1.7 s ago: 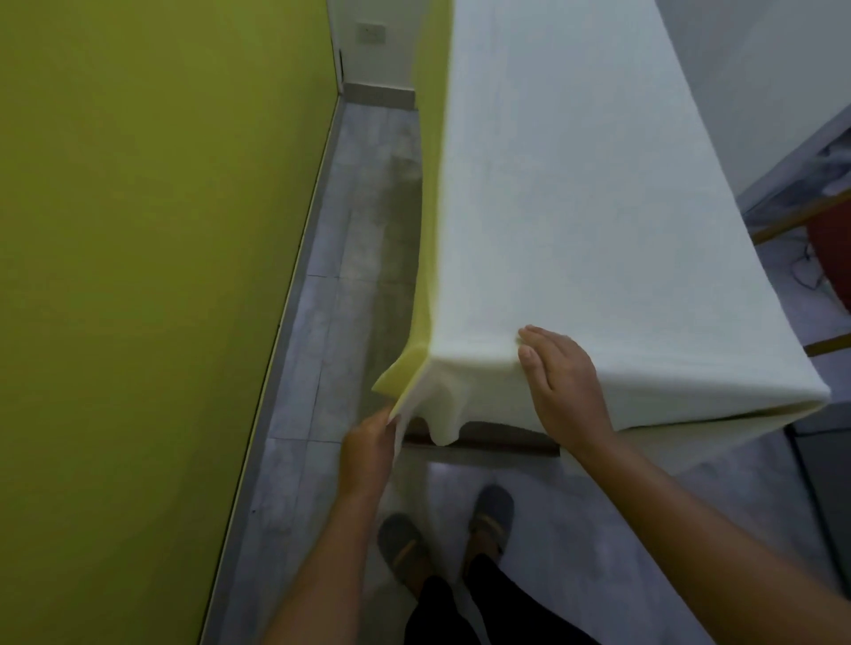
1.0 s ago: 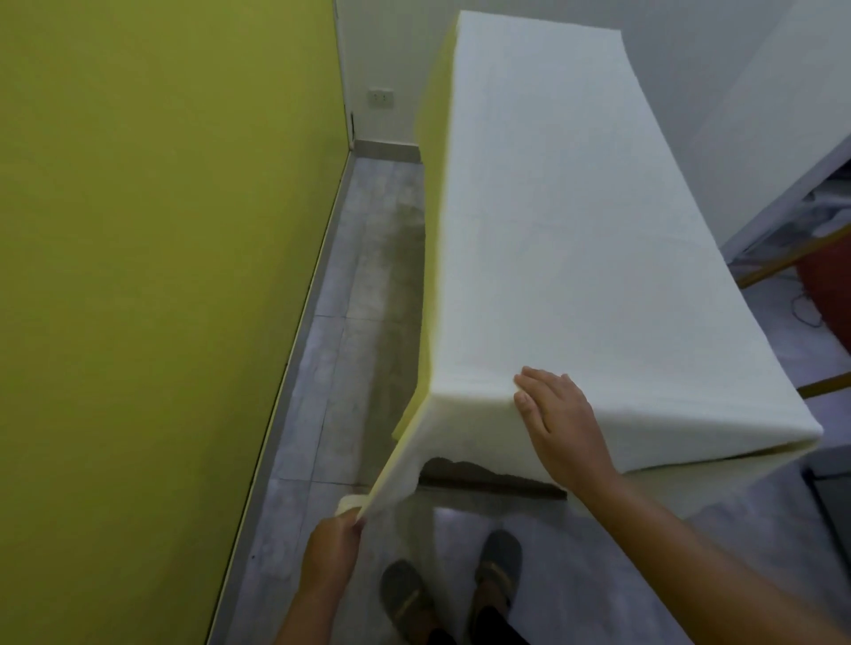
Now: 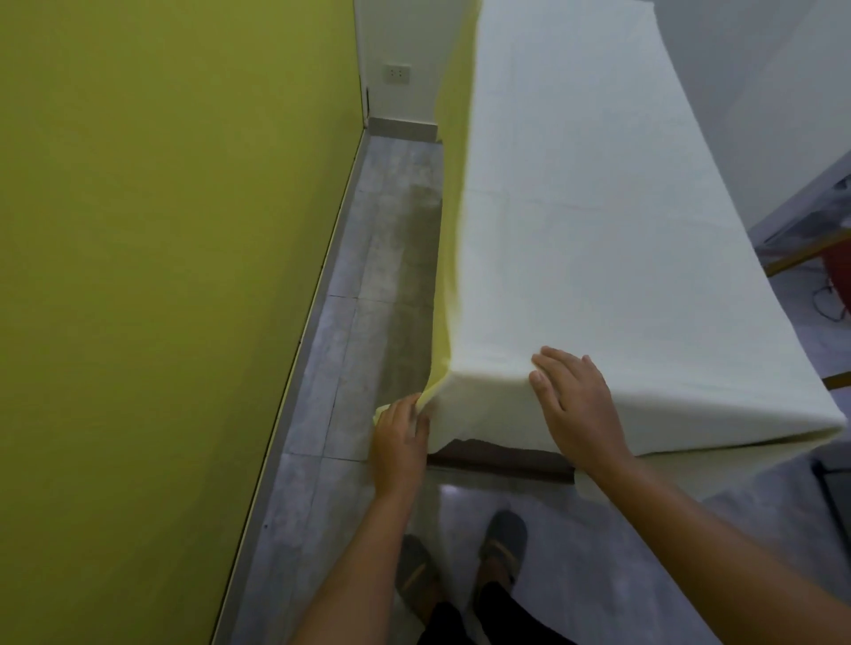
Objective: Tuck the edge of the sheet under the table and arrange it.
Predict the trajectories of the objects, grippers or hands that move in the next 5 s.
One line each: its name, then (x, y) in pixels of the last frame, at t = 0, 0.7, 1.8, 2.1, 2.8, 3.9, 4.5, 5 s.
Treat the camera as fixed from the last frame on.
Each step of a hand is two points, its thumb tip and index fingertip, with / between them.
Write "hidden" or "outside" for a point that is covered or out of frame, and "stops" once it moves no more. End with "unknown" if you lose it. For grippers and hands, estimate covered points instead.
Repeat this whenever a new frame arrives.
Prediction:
white tablecloth: (601, 207) (651, 210) (724, 221) (729, 224) (732, 226) (718, 232) (721, 231) (708, 228)
left hand: (428, 410)/(421, 401) (407, 397)/(406, 361) (771, 362)/(747, 328) (771, 363)/(744, 328) (780, 367)/(756, 333) (776, 359)/(755, 338) (772, 336)/(738, 311) (769, 336)/(737, 306)
right hand: (537, 371)/(532, 356) (609, 385)/(596, 365) (782, 446)/(792, 455) (787, 468)/(798, 465) (785, 476)/(773, 469) (780, 499)/(772, 505) (800, 503)/(800, 510) (798, 484)/(802, 497)

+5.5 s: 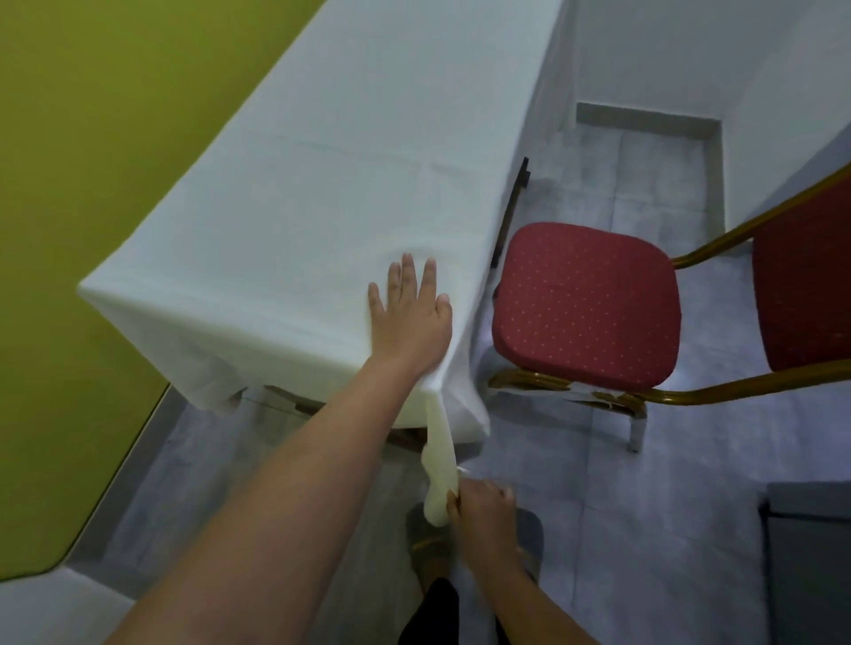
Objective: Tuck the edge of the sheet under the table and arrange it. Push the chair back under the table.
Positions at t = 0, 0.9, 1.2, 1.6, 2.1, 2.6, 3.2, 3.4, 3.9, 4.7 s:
left hand: (438, 295)/(424, 257) (440, 320)/(429, 290) (432, 337)/(429, 305) (473, 363)/(465, 324) (558, 382)/(542, 348) (667, 407)/(641, 374) outside outside outside outside
right hand: (443, 497)/(450, 493) (506, 527)/(505, 539) (489, 494)/(498, 484) (512, 471)/(523, 437) (613, 431)/(614, 399) (756, 432)/(739, 424) outside outside outside outside

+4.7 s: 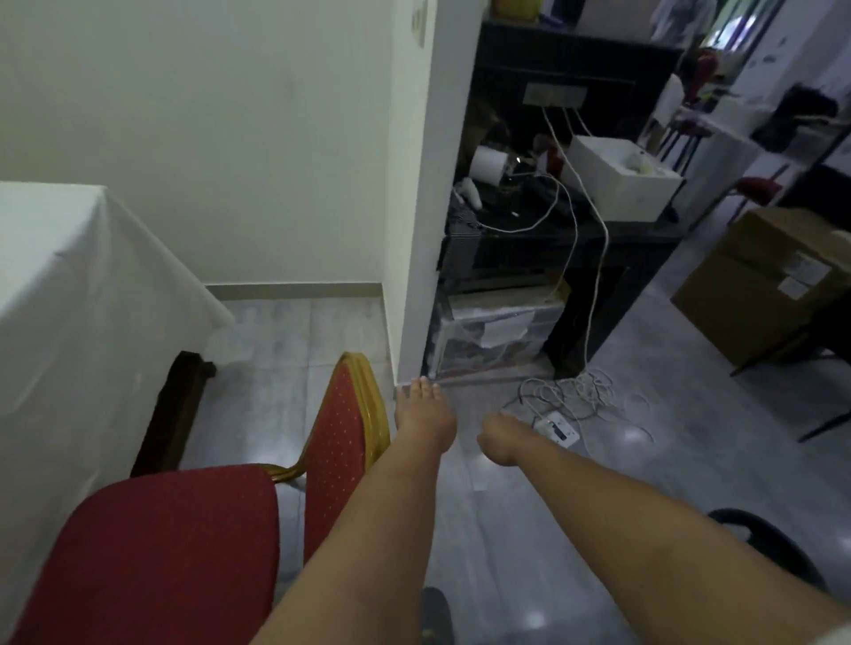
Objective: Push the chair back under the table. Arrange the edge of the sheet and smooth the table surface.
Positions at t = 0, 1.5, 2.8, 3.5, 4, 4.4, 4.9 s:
white tablecloth: (53, 346) (53, 346) (53, 346) (53, 346) outside outside outside
left hand: (435, 408)/(431, 377) (297, 292)/(276, 293) (81, 181)/(54, 181) outside outside stops
right hand: (486, 434)/(490, 418) (330, 281)/(328, 284) (127, 187)/(124, 192) (30, 191)/(23, 198) outside outside outside

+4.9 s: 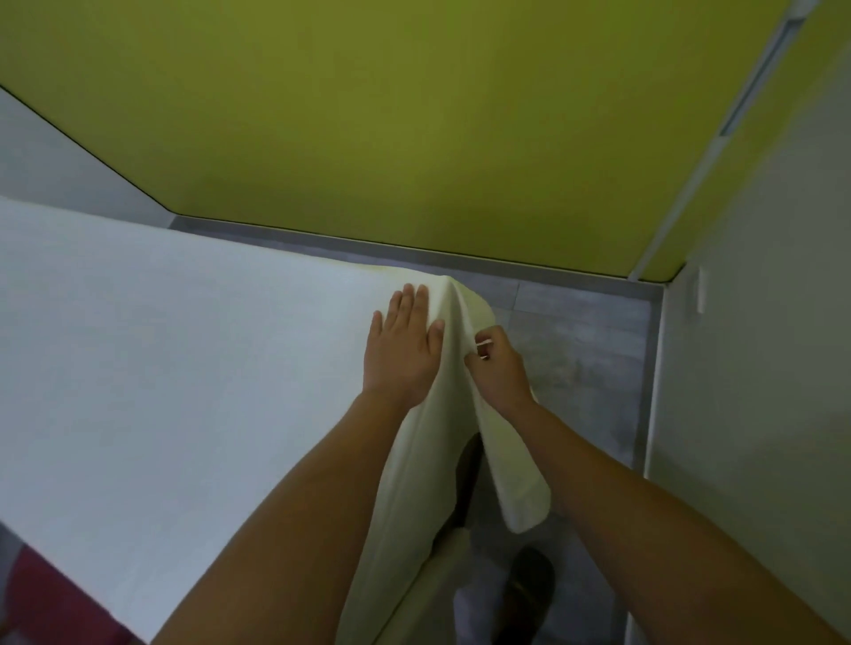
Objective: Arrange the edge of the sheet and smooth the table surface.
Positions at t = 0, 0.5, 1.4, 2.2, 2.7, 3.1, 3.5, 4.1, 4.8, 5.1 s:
white tablecloth: (140, 372) (140, 387) (144, 394) (145, 391) (139, 390) (139, 383) (131, 388) (134, 392) (163, 389) (148, 376)
left hand: (433, 320)/(419, 286) (427, 281)/(420, 267) (432, 281)/(421, 269) (430, 281)/(425, 275) (431, 280)/(424, 273) (430, 281)/(423, 270) (428, 277)/(424, 268) (427, 277)/(425, 270) (428, 279)/(429, 279) (429, 278)/(420, 263)
right hand: (472, 352)/(473, 346) (461, 326)/(469, 332) (472, 308)/(482, 308) (509, 328)/(522, 327) (521, 326)/(535, 338) (505, 325)/(507, 328) (509, 327)/(509, 327) (518, 343)/(523, 342) (532, 330)/(527, 295) (559, 402)/(564, 372)

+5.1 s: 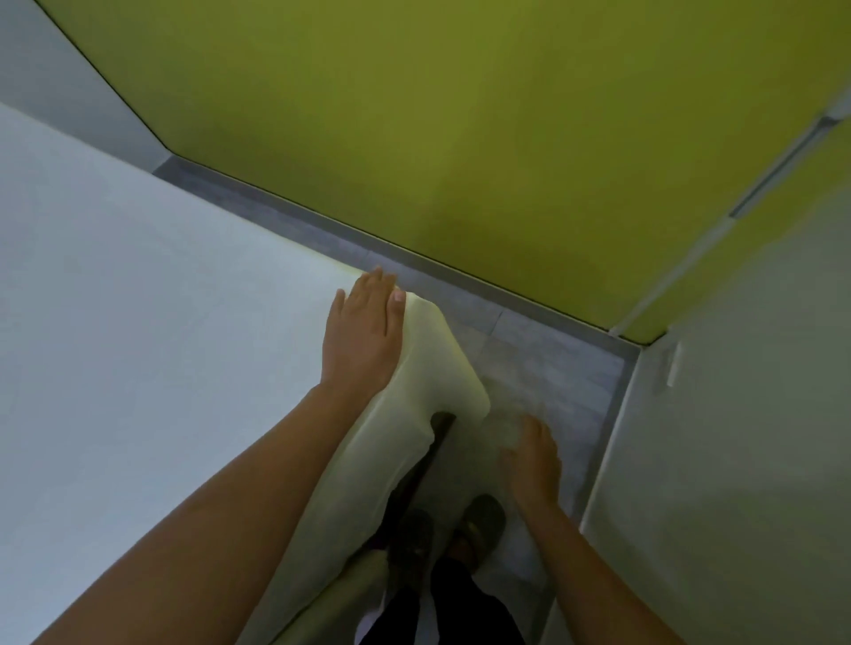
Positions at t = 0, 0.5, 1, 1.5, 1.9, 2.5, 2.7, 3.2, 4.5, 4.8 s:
white tablecloth: (106, 332) (106, 332) (106, 332) (26, 288) (1, 285) (26, 288) (55, 285) (72, 296) (74, 281) outside
left hand: (393, 292)/(390, 273) (348, 397)/(344, 353) (198, 562)/(214, 495) outside/(91, 627) outside/(89, 630) outside/(129, 595) outside/(166, 586) outside/(166, 588) outside/(162, 584) outside/(156, 589)
right hand: (505, 450)/(518, 418) (464, 492)/(469, 458) (348, 610)/(365, 561) outside outside outside outside outside outside outside

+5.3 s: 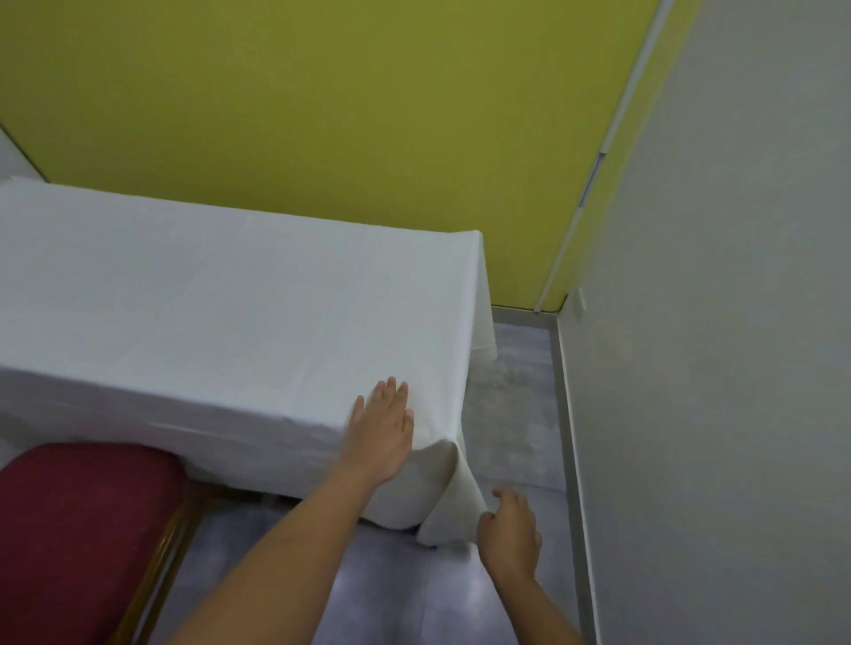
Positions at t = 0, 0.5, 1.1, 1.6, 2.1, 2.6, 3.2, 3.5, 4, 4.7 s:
left hand: (405, 409)/(401, 379) (343, 421)/(332, 393) (258, 380)/(258, 351) (249, 344)/(247, 316) (222, 322)/(218, 300) (294, 300)/(296, 279) (296, 246)/(297, 230) (240, 253)/(235, 238) (112, 295)/(107, 281) (9, 293)/outside
right hand: (495, 515)/(498, 490) (438, 416)/(437, 386) (344, 375)/(363, 348) (301, 340)/(324, 318) (410, 331)/(438, 321) (318, 296)/(334, 278) (402, 249)/(420, 241) (428, 272)/(452, 267) (163, 280)/(173, 262) (141, 246)/(160, 228)

